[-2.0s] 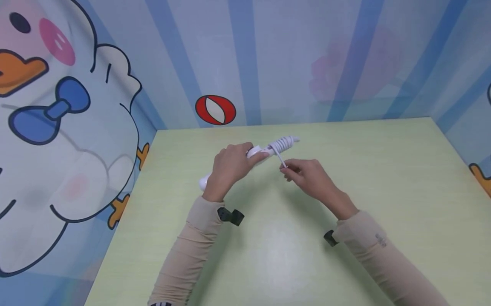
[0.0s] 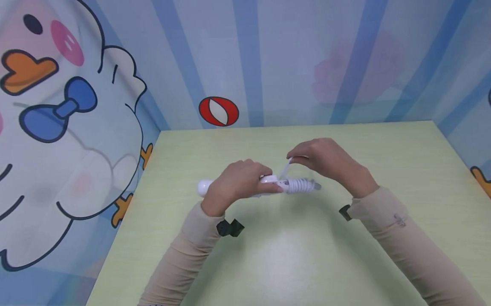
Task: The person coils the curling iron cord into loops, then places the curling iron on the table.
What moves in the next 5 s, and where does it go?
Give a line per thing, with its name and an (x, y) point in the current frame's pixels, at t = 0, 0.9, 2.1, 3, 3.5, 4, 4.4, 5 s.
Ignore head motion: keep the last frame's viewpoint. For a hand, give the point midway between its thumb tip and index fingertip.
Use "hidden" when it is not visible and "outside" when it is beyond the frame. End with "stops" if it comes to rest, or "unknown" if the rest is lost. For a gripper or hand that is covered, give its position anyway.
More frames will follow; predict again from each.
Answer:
white curling iron with cord: (261, 186) (257, 164) (267, 183) (258, 188) (256, 182) (255, 169) (258, 167) (265, 176)
left hand: (270, 187) (262, 162) (263, 181) (267, 188) (263, 181) (261, 168) (263, 164) (267, 173)
right hand: (286, 161) (279, 166) (280, 169) (284, 167) (283, 170) (277, 171) (277, 173) (282, 175)

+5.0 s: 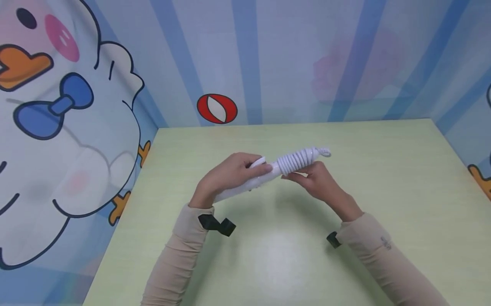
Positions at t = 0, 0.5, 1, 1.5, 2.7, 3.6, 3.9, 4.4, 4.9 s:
white curling iron with cord: (264, 173) (267, 189) (269, 203) (261, 202) (250, 164) (260, 167) (265, 176) (267, 191) (271, 201)
left hand: (265, 171) (265, 187) (268, 201) (268, 202) (256, 160) (265, 162) (267, 172) (266, 189) (273, 201)
right hand: (280, 172) (277, 180) (282, 176) (285, 171) (281, 167) (280, 172) (283, 170) (282, 177) (287, 181)

